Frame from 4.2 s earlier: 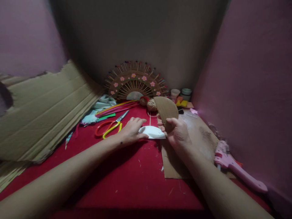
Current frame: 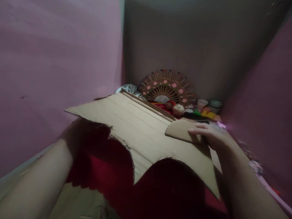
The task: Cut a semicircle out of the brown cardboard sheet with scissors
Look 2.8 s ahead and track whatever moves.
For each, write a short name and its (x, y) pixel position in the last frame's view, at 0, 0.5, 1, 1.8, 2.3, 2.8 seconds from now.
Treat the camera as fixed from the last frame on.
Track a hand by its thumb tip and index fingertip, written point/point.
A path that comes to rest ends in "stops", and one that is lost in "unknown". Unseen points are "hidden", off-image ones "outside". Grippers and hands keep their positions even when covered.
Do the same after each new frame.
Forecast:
brown cardboard semicircle: (183, 131) (197, 114) (164, 131) (156, 134) (157, 134) (160, 119)
large brown cardboard sheet: hidden (149, 128) (153, 127) (160, 125) stops
light blue pen: hidden (110, 107) (128, 110) (153, 114) (155, 119) (155, 106)
right hand: (186, 130)/(187, 134) (198, 116)/(199, 117) (168, 130)/(168, 127) (167, 142)/(161, 134) (164, 142)/(161, 133) (165, 132)/(168, 120)

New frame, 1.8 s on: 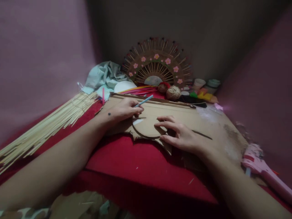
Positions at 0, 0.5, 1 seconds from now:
brown cardboard semicircle: (149, 127) (150, 127) (153, 109)
light blue pen: (143, 102) (146, 108) (143, 90)
left hand: (145, 110)/(144, 112) (146, 118)/(146, 116) (149, 106)/(144, 110)
right hand: (163, 136)/(155, 127) (159, 136)/(155, 126) (161, 125)/(163, 109)

